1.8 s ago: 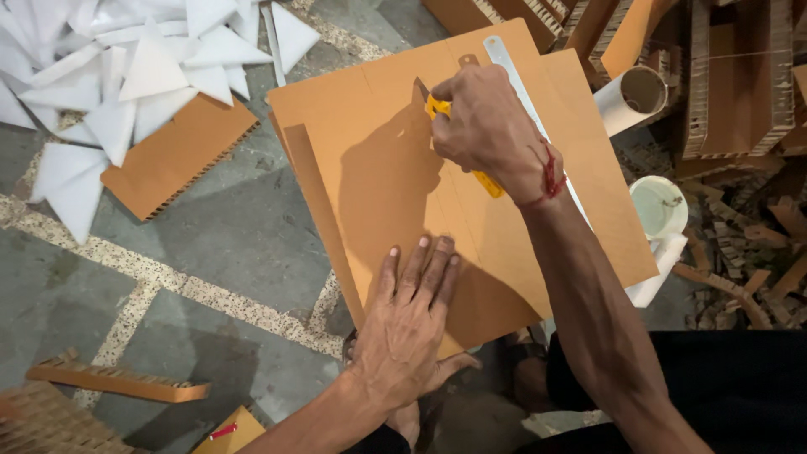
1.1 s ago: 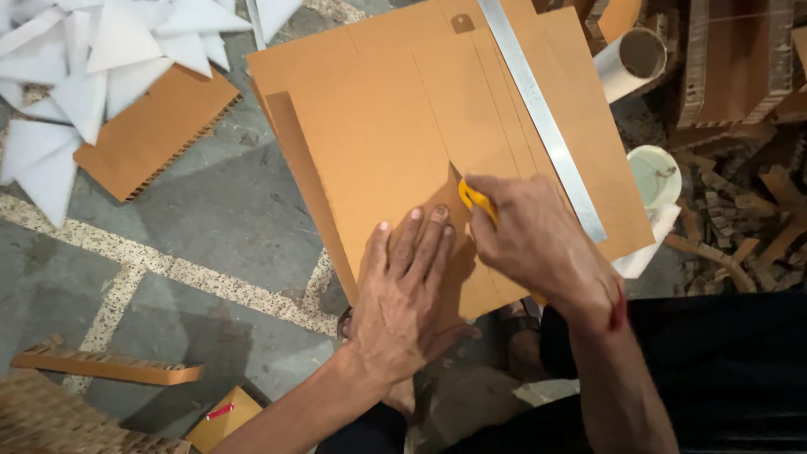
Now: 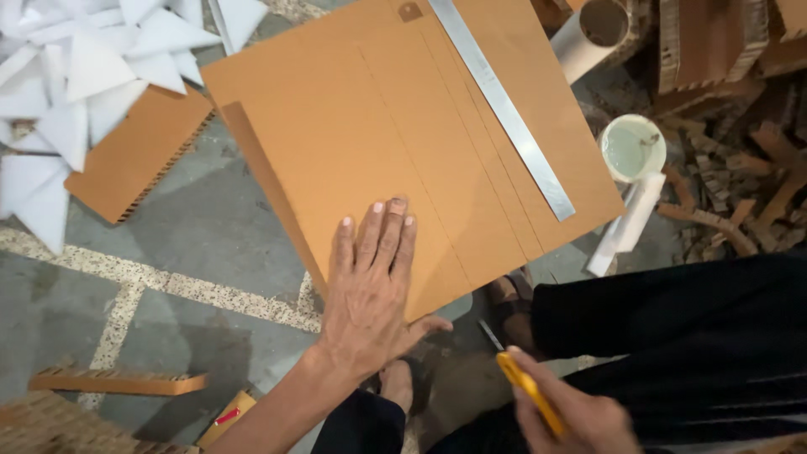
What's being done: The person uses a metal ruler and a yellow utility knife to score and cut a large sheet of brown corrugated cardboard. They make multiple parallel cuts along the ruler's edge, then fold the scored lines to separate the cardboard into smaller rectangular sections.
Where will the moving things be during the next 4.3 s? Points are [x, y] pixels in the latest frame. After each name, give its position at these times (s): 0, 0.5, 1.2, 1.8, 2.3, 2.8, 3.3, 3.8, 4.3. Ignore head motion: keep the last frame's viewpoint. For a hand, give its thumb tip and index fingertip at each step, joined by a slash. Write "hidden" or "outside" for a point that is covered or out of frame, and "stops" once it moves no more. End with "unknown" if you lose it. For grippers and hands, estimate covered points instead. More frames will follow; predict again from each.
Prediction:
yellow utility knife: [530, 388] [399, 113] [386, 92] [422, 182] [469, 299] [488, 337] [619, 238] [636, 217] [639, 234]
metal ruler: [501, 103] [501, 103] [501, 103] [501, 103] [501, 103] [501, 103] [501, 103] [530, 120] [505, 144]
scored brown honeycomb cardboard sheet: [406, 145] [406, 145] [406, 145] [406, 145] [406, 145] [406, 145] [429, 168] [410, 174] [408, 198]
left hand: [452, 331]/[404, 218] [457, 333]/[415, 222] [456, 332]/[413, 221] [454, 330]/[410, 218] [454, 324]/[408, 217] [452, 329]/[403, 218] [417, 95]/[341, 41] [405, 74]/[352, 64] [388, 65]/[329, 115]
right hand: [521, 391]/[516, 336] [388, 113]/[385, 83] [391, 97]/[378, 67] [423, 192]/[422, 182] [480, 323]/[471, 276] [490, 365]/[490, 317] [589, 225]/[613, 210] [615, 197]/[619, 202] [613, 210]/[608, 214]

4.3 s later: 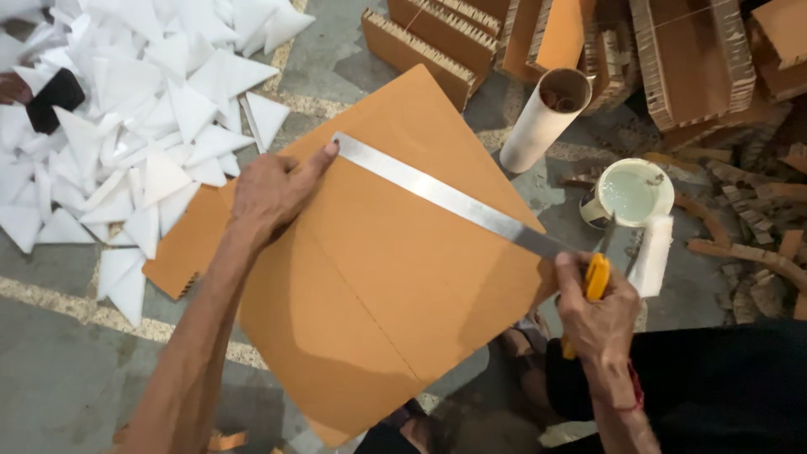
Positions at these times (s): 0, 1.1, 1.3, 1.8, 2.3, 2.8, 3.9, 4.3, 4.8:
yellow utility knife: [595, 280] [451, 196] [459, 194] stops
metal ruler: [454, 201] [455, 180] stops
scored brown honeycomb cardboard sheet: [385, 252] [286, 297] [290, 303] [317, 314] [318, 338] [351, 320] [348, 405] [328, 419] [366, 382]
narrow honeycomb cardboard strip: hidden hidden hidden hidden [361, 343] [358, 356] [419, 370] [413, 379] [407, 345]
left hand: [332, 152]/[298, 194] [203, 177]/[168, 232] [237, 183]/[194, 233] [295, 222]/[245, 220] [316, 259]/[258, 267] [301, 331]/[285, 293] [329, 388]/[340, 324] [371, 376]/[337, 322] outside/[396, 400]
right hand: [565, 256]/[567, 259] [469, 200]/[479, 167] [456, 227]/[456, 199] [456, 241]/[459, 251] [468, 247]/[472, 273] [486, 259]/[478, 276] [428, 267]/[398, 275] [451, 329]/[435, 259] [429, 370]/[418, 324]

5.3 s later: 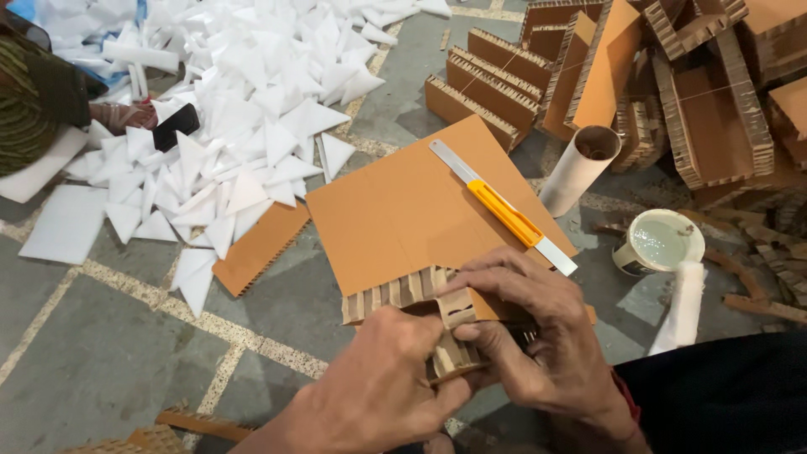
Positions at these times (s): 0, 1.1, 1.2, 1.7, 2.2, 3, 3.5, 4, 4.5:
scored brown honeycomb cardboard sheet: [422, 322] [452, 328] [462, 327] [459, 328] [450, 333] [422, 388] [453, 298] [441, 270] [442, 225]
narrow honeycomb cardboard strip: [479, 306] [492, 293] [510, 247] [509, 246] [521, 214] [630, 190] hidden hidden hidden
left hand: [465, 379]/[451, 350] [497, 381]/[468, 357] [505, 395]/[481, 369] [481, 397]/[467, 364] [470, 384]/[462, 326] [341, 411]/[337, 378] [404, 249]/[402, 223] [386, 196]/[382, 185] [383, 173]/[351, 188]
right hand: [462, 325]/[455, 282] [506, 306]/[504, 283] [509, 285]/[508, 277] [524, 302]/[518, 286] [536, 301]/[534, 281] [611, 267]/[603, 266] [691, 262]/[638, 258] [607, 250]/[579, 236] [602, 243]/[578, 233]

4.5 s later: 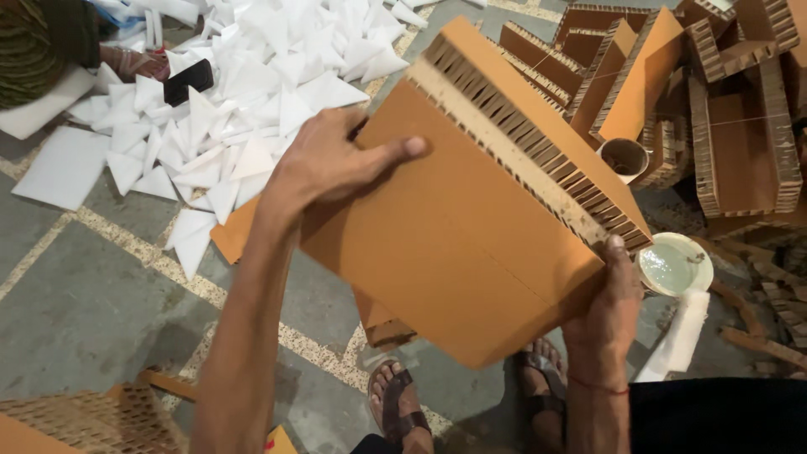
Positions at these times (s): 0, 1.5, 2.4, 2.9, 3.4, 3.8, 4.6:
scored brown honeycomb cardboard sheet: [467, 208] [427, 179] [414, 168] [411, 163] [346, 154] [341, 160] [359, 168]
narrow honeycomb cardboard strip: hidden hidden [418, 145] [413, 185] [452, 169] [461, 176] [480, 173]
left hand: [421, 146]/[381, 161] [316, 118]/[306, 152] [319, 151]/[312, 128] [374, 217]/[363, 194] [372, 236]/[360, 213] [389, 251]/[372, 208] [386, 254]/[377, 215]
right hand: [621, 244]/[596, 233] [533, 198]/[528, 191] [530, 145]/[519, 140] [418, 211]/[409, 167] [362, 203]/[343, 165] [371, 178]/[363, 159] [411, 190]/[395, 162]

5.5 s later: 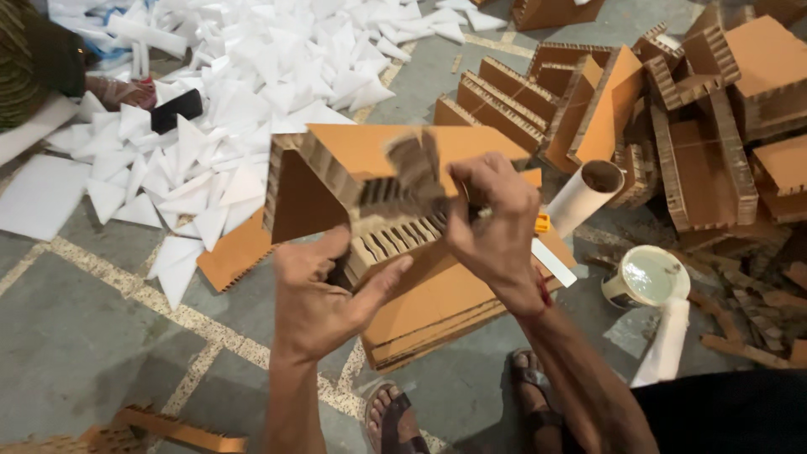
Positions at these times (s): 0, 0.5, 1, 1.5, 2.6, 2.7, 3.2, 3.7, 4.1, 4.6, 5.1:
scored brown honeycomb cardboard sheet: [378, 202] [369, 208] [379, 211] [383, 213] [387, 226] [383, 224] [359, 260] [370, 336] [394, 321] [404, 290] [405, 270]
narrow honeycomb cardboard strip: [422, 174] [400, 177] [467, 118] [458, 92] [587, 108] [612, 97] hidden hidden hidden hidden hidden
left hand: [401, 262]/[392, 226] [378, 264]/[364, 242] [380, 267]/[364, 229] [380, 273]/[362, 254] [364, 291]/[341, 258] [359, 293]/[337, 258] [290, 312]/[270, 276] [274, 344]/[253, 314] [265, 318]/[259, 255] [253, 262]/[258, 218] [337, 237]/[329, 216]
right hand: [460, 190]/[453, 168] [451, 200]/[453, 174] [460, 208]/[484, 164] [491, 176]/[487, 160] [508, 194]/[507, 187] [517, 186]/[518, 173] outside [513, 212]/[445, 234] [477, 252]/[436, 267] [509, 249]/[470, 237] [468, 225]/[462, 154]

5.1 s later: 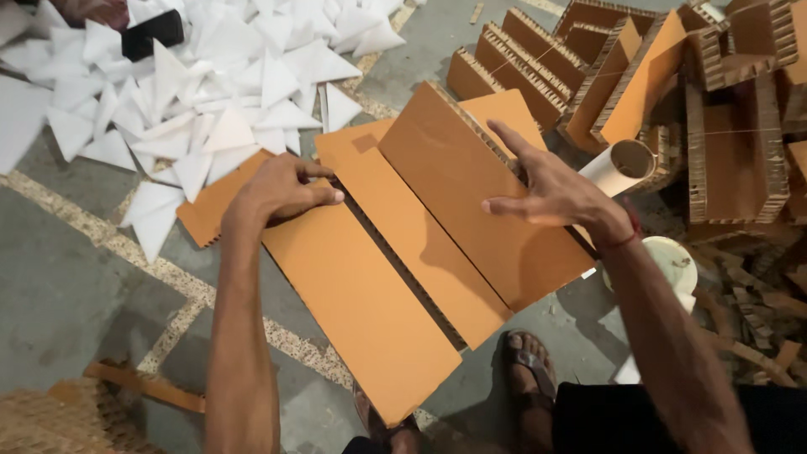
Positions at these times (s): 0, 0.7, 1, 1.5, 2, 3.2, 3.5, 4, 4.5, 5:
scored brown honeycomb cardboard sheet: [410, 246] [402, 234] [410, 235] [399, 235] [407, 237] [408, 242] [412, 238] [402, 231] [410, 232] [413, 226]
left hand: [336, 200]/[327, 173] [334, 207]/[326, 181] [333, 208]/[326, 170] [334, 201]/[321, 184] [346, 189]/[323, 155] [308, 212]/[256, 164] [323, 201]/[266, 157] [319, 209]/[262, 161] [342, 195]/[284, 140] [361, 185]/[303, 132]
right hand: [489, 207]/[493, 121] [475, 192]/[457, 101] [482, 197]/[458, 109] [469, 208]/[436, 125] [469, 209]/[448, 117] [463, 224]/[468, 131] [461, 221]/[465, 132] [462, 222]/[461, 132] [459, 223]/[459, 134] [455, 218]/[454, 133]

